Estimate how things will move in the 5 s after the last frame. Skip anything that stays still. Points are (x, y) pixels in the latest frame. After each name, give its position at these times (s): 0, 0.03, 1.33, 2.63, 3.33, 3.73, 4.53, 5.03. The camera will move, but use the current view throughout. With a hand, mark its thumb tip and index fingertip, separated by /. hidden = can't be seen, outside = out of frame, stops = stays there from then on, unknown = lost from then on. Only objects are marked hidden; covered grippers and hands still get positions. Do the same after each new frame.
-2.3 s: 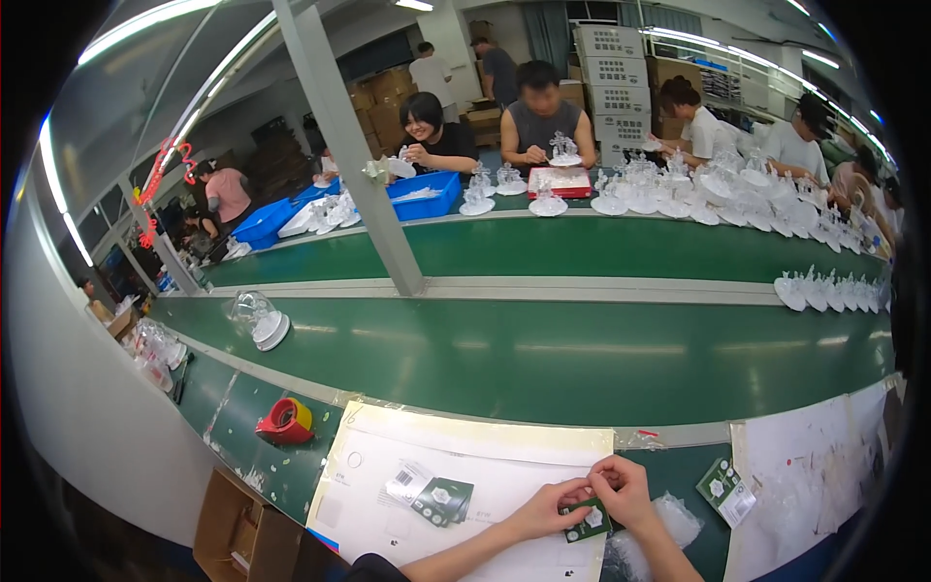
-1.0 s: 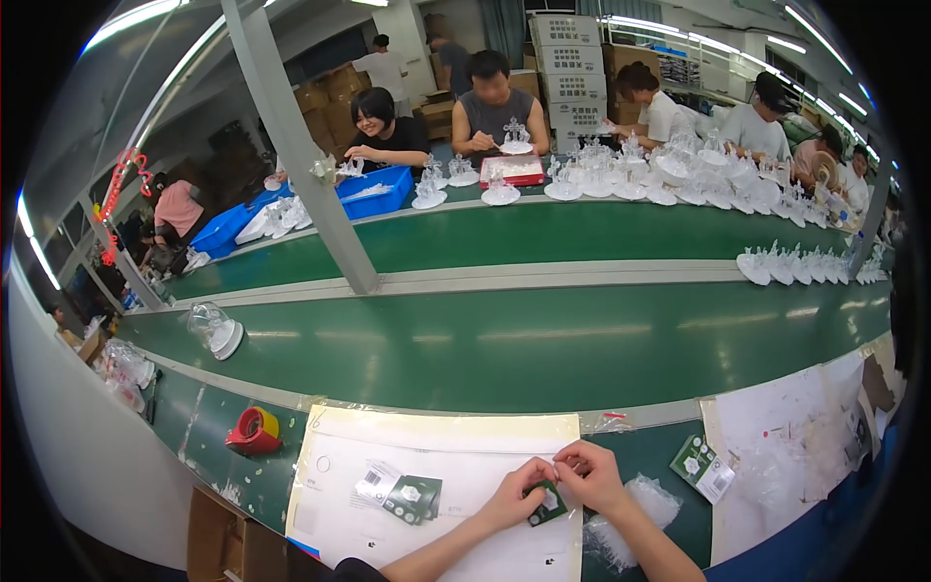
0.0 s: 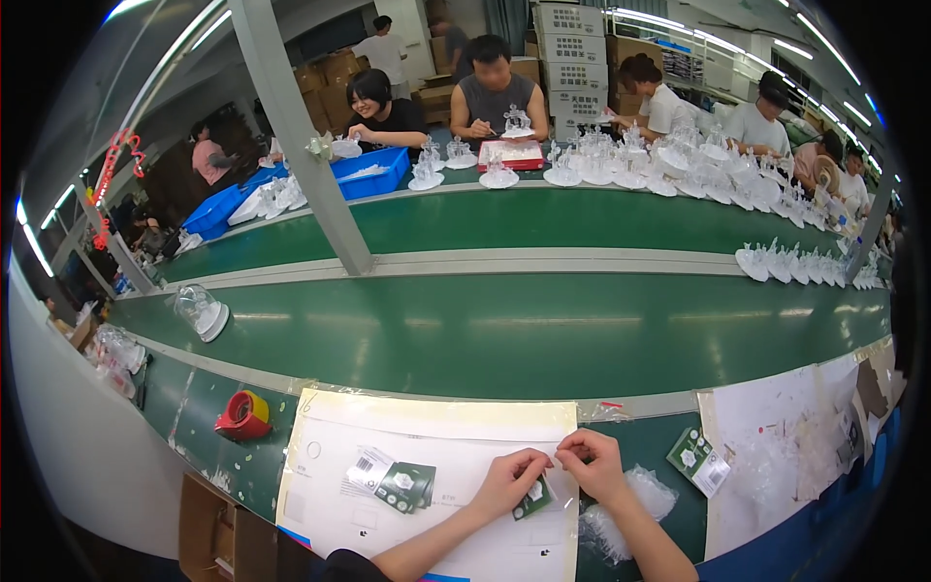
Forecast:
small clear plastic bag: (556, 485) (555, 485) (561, 499) (562, 492) (547, 488) (543, 495) (550, 503) (558, 485)
left hand: (543, 467)/(548, 464) (543, 466)/(548, 465) (558, 490)/(554, 494) (550, 475)/(547, 477) (537, 469)/(541, 473) (527, 467)/(530, 470) (526, 463)/(532, 464) (535, 464)/(537, 461)
right hand: (560, 452)/(561, 451) (559, 454)/(560, 453) (555, 462)/(563, 468) (560, 463)/(555, 462) (544, 463)/(539, 458) (537, 463)/(535, 460) (537, 457)/(533, 455) (548, 455)/(546, 453)

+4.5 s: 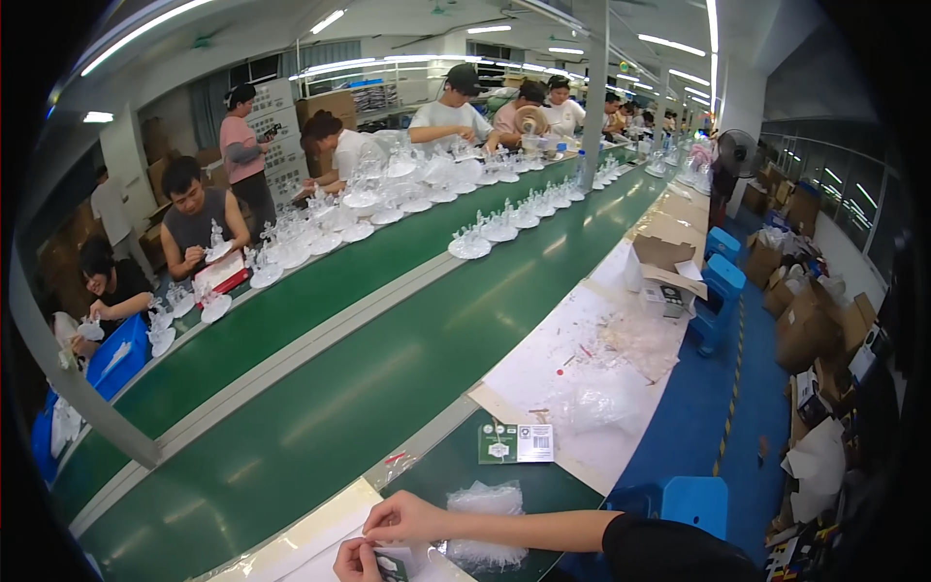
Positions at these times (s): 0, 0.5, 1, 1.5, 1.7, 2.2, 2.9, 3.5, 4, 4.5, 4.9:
small clear plastic bag: (417, 560) (410, 542) (410, 537) (409, 536) (411, 537) (410, 539) (410, 541) (409, 544) (414, 561) stops
left hand: (367, 545)/(374, 543) (379, 540)/(379, 536) (383, 538)/(382, 532) (385, 537)/(383, 532) (387, 539)/(385, 534) (385, 539)/(383, 534) (381, 540)/(383, 534) (387, 541)/(382, 534) (364, 547)/(362, 541) (356, 543)/(355, 540) (354, 541)/(354, 536)
right hand: (369, 537)/(367, 536) (377, 529)/(376, 527) (385, 523)/(383, 521) (386, 522)/(384, 520) (387, 522)/(386, 520) (385, 523)/(383, 521) (384, 522)/(382, 521) (383, 526)/(380, 525) (355, 541)/(367, 541) (352, 538)/(346, 531) (355, 543)/(360, 537)

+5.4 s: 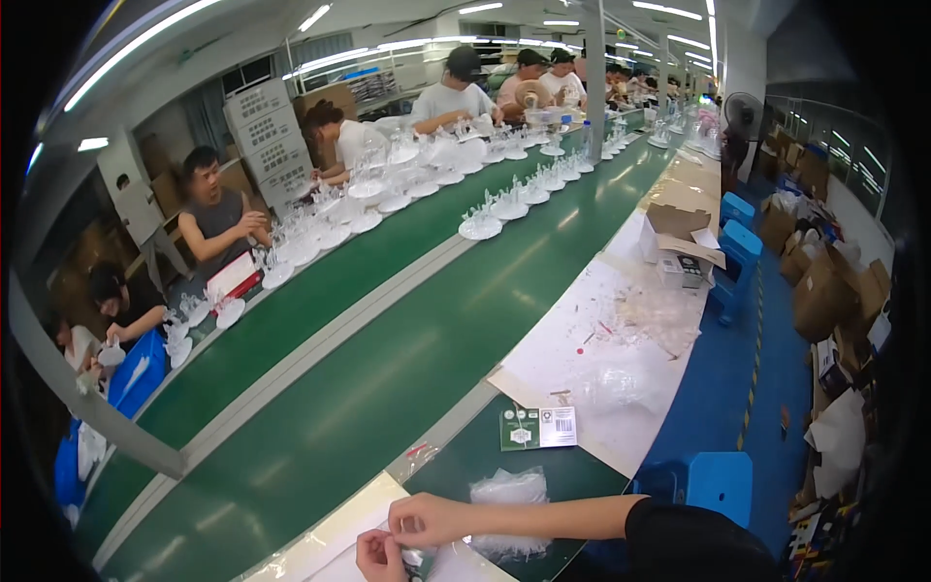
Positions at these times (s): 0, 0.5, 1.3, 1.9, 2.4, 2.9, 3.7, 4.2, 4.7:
green and white printed card: (412, 560) (412, 559) (413, 558) (425, 557) (426, 568) (424, 571) (433, 572) (433, 566) (432, 564)
small clear plastic bag: (444, 560) (435, 554) (421, 543) (431, 537) (430, 547) (429, 552) (443, 550) (441, 545) (442, 543)
left hand: (385, 542)/(386, 539) (369, 540)/(365, 532) (387, 537)/(384, 529) (402, 534)/(398, 527) (400, 540)/(398, 535) (400, 541)/(401, 539) (413, 539)/(412, 536) (406, 537)/(404, 535) (406, 534)/(407, 529)
right hand: (392, 545)/(394, 538) (369, 541)/(367, 533) (391, 533)/(393, 527) (401, 523)/(397, 520) (401, 531)/(400, 527) (404, 537)/(404, 534) (414, 538)/(416, 533) (410, 533)/(410, 529) (409, 528)/(409, 526)

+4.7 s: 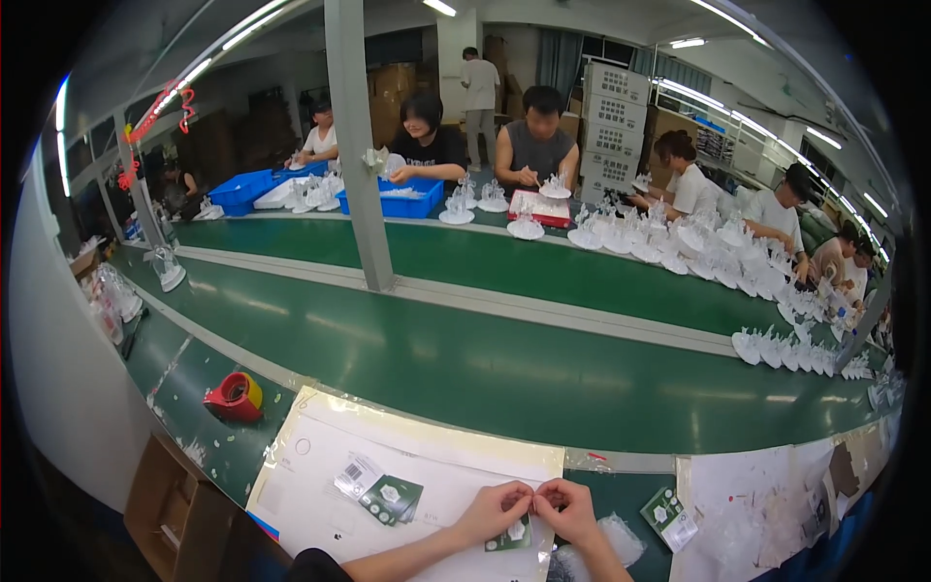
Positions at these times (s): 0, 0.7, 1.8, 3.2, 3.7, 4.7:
green and white printed card: (511, 534) (508, 538) (505, 534) (490, 534) stops
small clear plastic bag: (538, 530) (537, 533) (534, 526) (516, 534) stops
left hand: (529, 500)/(530, 497) (530, 506)/(530, 502) (522, 500)/(525, 499) (507, 501)/(510, 498) (505, 496)/(508, 497) (508, 493)/(512, 495)
right hand: (536, 499)/(537, 497) (531, 504)/(535, 505) (534, 498)/(534, 494) (521, 502)/(523, 496) stops

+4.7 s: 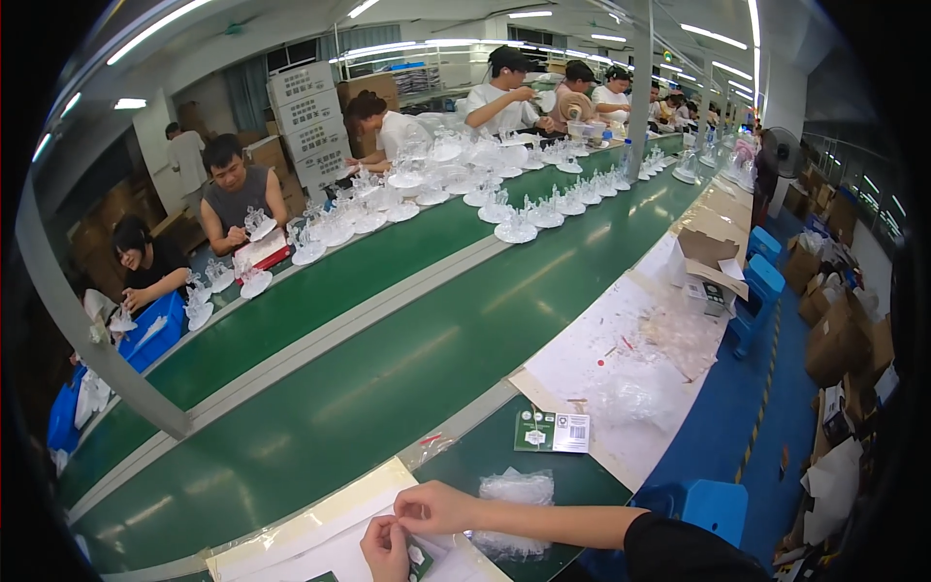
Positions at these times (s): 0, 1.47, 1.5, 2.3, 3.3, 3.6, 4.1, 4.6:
green and white printed card: (417, 559) hidden hidden (418, 538) (428, 541) (421, 538) (417, 564) (418, 561)
small clear plastic bag: (438, 546) hidden hidden (430, 525) (436, 529) (437, 531) (432, 547) (433, 547)
left hand: (396, 523)/(402, 520) (392, 522)/(393, 514) (391, 522)/(391, 513) (403, 525)/(401, 521) (414, 531)/(402, 520) (406, 527)/(393, 520) stops
right hand: (403, 524)/(403, 517) (398, 519)/(404, 511) (397, 517)/(403, 510) (404, 499)/(404, 494) (406, 504)/(406, 500) (404, 510)/(406, 506) (403, 520)/(409, 517) (404, 526)/(410, 521)

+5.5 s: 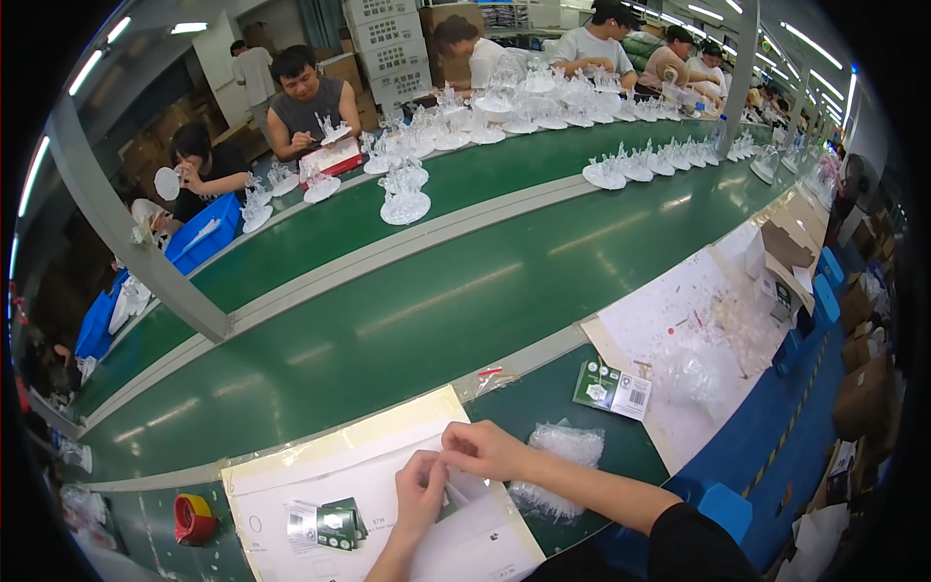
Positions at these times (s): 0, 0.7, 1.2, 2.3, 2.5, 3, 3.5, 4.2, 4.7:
green and white printed card: (444, 501) (446, 503) (448, 503) (458, 468) (457, 468) (461, 456) (474, 451) (459, 449) (449, 457)
small clear plastic bag: (465, 487) (467, 486) (469, 487) (497, 465) (497, 464) (501, 447) (502, 442) (498, 435) (492, 444)
left hand: (442, 462)/(445, 462) (442, 461)/(447, 463) (445, 462)/(449, 462) (469, 458)/(468, 458) (476, 471)/(472, 452) (478, 469)/(463, 420) (466, 448)/(468, 436) (464, 450)/(455, 444) (464, 457)/(445, 452)
right hand: (444, 458)/(453, 453) (446, 455)/(455, 451) (447, 460)/(460, 456) (477, 414)/(485, 420) (480, 410)/(488, 418) (490, 395)/(494, 406) (488, 400)/(493, 407) (482, 406)/(485, 409) (479, 414)/(477, 410)

